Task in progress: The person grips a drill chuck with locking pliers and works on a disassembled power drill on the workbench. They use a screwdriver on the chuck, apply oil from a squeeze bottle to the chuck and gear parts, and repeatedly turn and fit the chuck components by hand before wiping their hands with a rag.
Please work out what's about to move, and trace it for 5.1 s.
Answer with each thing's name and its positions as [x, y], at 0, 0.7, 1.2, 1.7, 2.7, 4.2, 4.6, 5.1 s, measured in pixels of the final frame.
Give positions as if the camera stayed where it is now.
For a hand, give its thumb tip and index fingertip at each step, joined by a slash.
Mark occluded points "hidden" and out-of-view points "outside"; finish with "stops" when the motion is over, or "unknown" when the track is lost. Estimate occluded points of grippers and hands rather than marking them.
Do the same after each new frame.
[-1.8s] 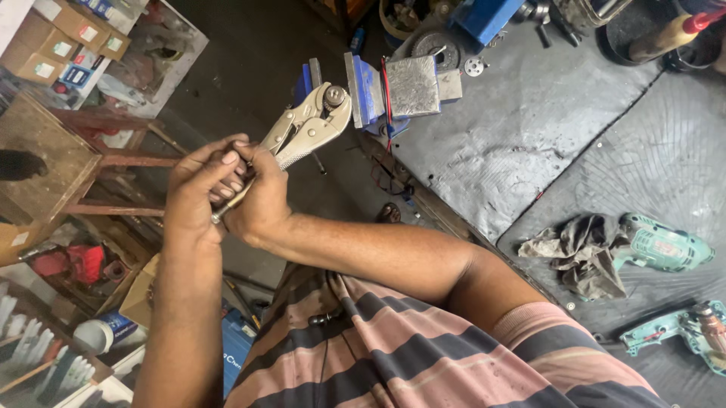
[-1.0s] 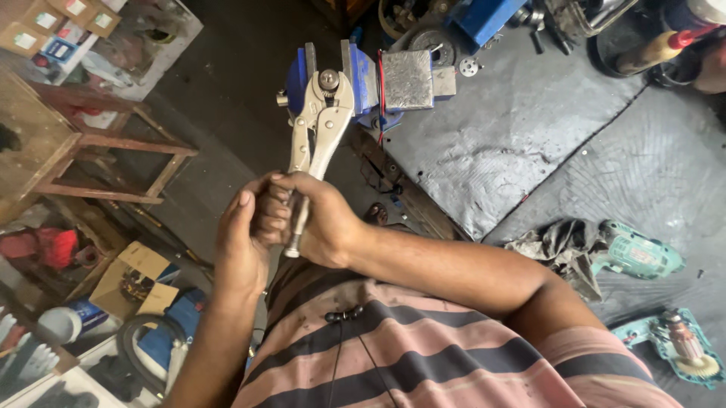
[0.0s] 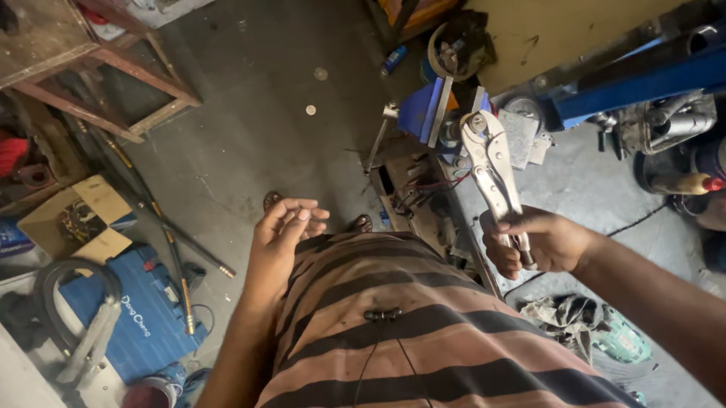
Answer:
silver locking pliers: [495, 178] [438, 199] [390, 206] [385, 227] [434, 209] [567, 208] stops
drill chuck with geared spindle: [471, 125] [468, 133] [438, 163] [408, 190] [463, 145] [463, 131] stops
left hand: [305, 211]/[314, 205] [340, 160]/[348, 162] [345, 194]/[355, 205] [346, 233]/[353, 246] [442, 225]/[446, 242] [466, 158]/[479, 90] [446, 151]/[465, 99] [456, 161]/[482, 105]
right hand: [501, 222]/[512, 247] [420, 215]/[409, 236] [326, 219]/[311, 232] [344, 231]/[335, 213] [372, 265]/[420, 244] [521, 194]/[543, 188] [450, 142]/[479, 123] [447, 148]/[476, 126]

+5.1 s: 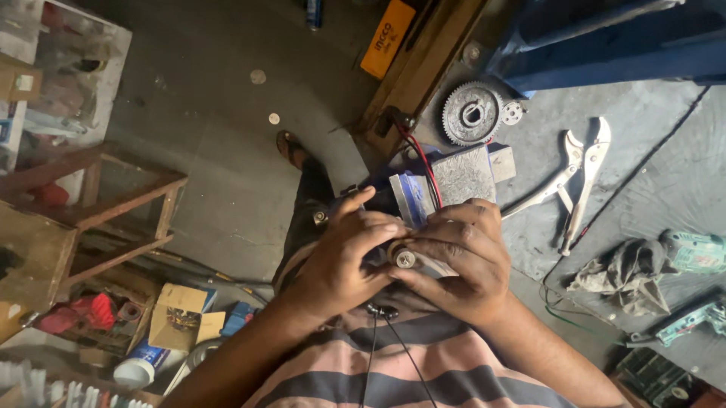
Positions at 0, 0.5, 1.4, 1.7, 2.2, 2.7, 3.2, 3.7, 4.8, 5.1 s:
left hand: [412, 266]/[402, 221] [401, 267]/[415, 212] [346, 329]/[347, 240] [388, 311]/[372, 194] [378, 303]/[382, 169] [309, 305]/[330, 187] [313, 323]/[341, 218] [340, 325]/[354, 216] [339, 333]/[361, 217] [332, 313]/[341, 205]
right hand: [393, 274]/[409, 243] [389, 273]/[413, 246] [389, 264]/[417, 251] [389, 263]/[421, 252] [391, 270]/[422, 252] [390, 280]/[417, 255] stops

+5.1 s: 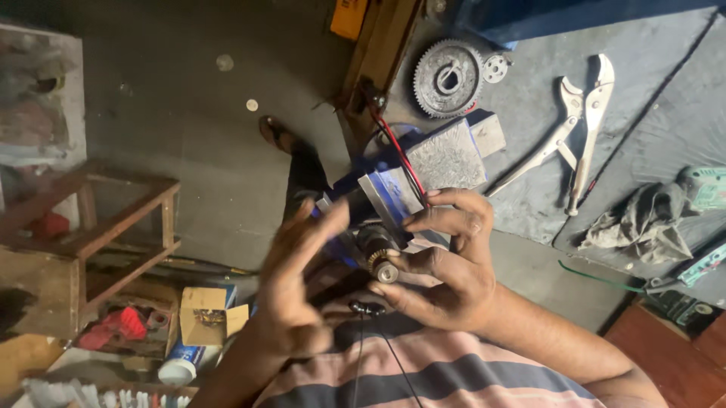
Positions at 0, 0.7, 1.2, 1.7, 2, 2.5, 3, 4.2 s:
drill chuck with geared spindle: [380, 256] [383, 259] [385, 255] [378, 251] [372, 241] [378, 251] stops
left hand: [316, 346]/[312, 219] [352, 351]/[347, 198] [328, 376]/[336, 287] [299, 288]/[390, 118] [279, 272]/[399, 135] outside/[327, 247] outside/[494, 355] outside
right hand: [377, 287]/[405, 261] [384, 291]/[406, 262] [386, 283]/[406, 258] [441, 278]/[450, 259] [491, 282]/[504, 273] [504, 337]/[517, 330] outside outside

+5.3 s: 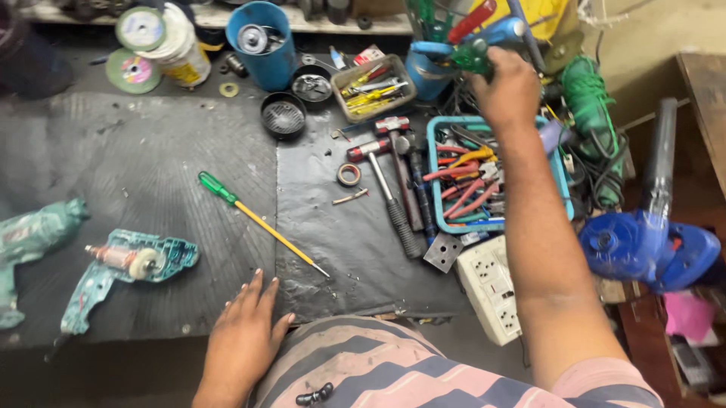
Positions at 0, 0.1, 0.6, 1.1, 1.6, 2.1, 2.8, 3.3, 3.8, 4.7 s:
green-handled screwdriver with yellow shaft: [261, 223] [261, 223] [261, 223] [259, 221] [235, 181] outside outside outside outside outside
left hand: [290, 318]/[272, 277] [285, 325]/[266, 285] [287, 323]/[270, 289] [280, 331]/[265, 299] outside outside unknown
right hand: [467, 71]/[485, 48] [470, 62]/[485, 39] [462, 67]/[472, 38] [285, 239]/[294, 221] [251, 227]/[249, 221] outside outside outside outside outside

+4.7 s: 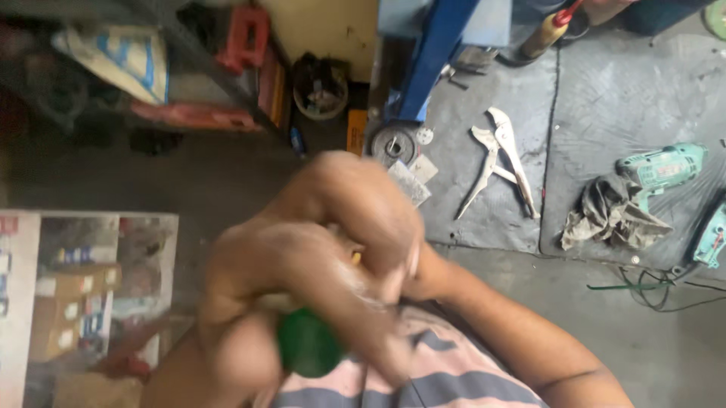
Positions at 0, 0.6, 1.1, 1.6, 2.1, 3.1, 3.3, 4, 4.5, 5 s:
green-handled screwdriver with yellow shaft: [323, 323] [370, 221] [372, 244] [394, 228] [390, 238] [392, 223] [376, 238] [599, 127] stops
left hand: [310, 350]/[390, 262] [372, 267]/[357, 228] [377, 268]/[361, 233] [378, 259]/[373, 218] [377, 276]/[370, 221] [371, 249]/[366, 213] [344, 238]/[350, 198] [381, 258]/[356, 217] [360, 271]/[354, 245] [379, 289]/[357, 221]
right hand: [359, 280]/[351, 262] [373, 251]/[364, 239] [373, 255]/[369, 237] [374, 255]/[374, 247] [370, 255]/[372, 235] [374, 257]/[366, 233] [372, 257]/[362, 251] [560, 169]/[594, 154] [474, 203]/[485, 184] [360, 271]/[362, 222]

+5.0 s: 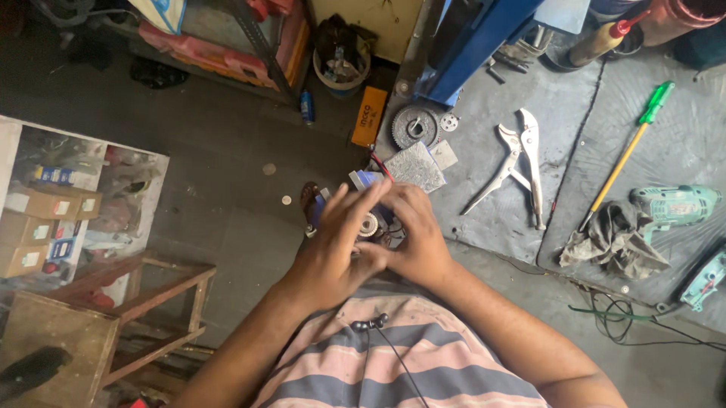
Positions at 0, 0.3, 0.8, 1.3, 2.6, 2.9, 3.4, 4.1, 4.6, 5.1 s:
green-handled screwdriver with yellow shaft: [624, 159] [624, 159] [624, 159] [624, 159] [624, 159] [633, 149] [648, 177] [463, 216] [425, 198] [400, 203]
left hand: [383, 267]/[371, 193] [348, 262]/[331, 194] [358, 244]/[347, 193] [369, 244]/[369, 199] [376, 246]/[383, 210] [377, 248]/[380, 212] [378, 248]/[380, 212] [374, 244]/[384, 211] [386, 236]/[376, 214] [366, 228]/[388, 198]
right hand: [359, 246]/[372, 196] [354, 249]/[372, 203] [359, 241]/[369, 210] [361, 246]/[366, 209] [558, 178]/[578, 161] [603, 155]/[630, 149] [667, 163]/[661, 166] [439, 219]/[431, 224] [377, 246]/[373, 213] [378, 240]/[381, 218]

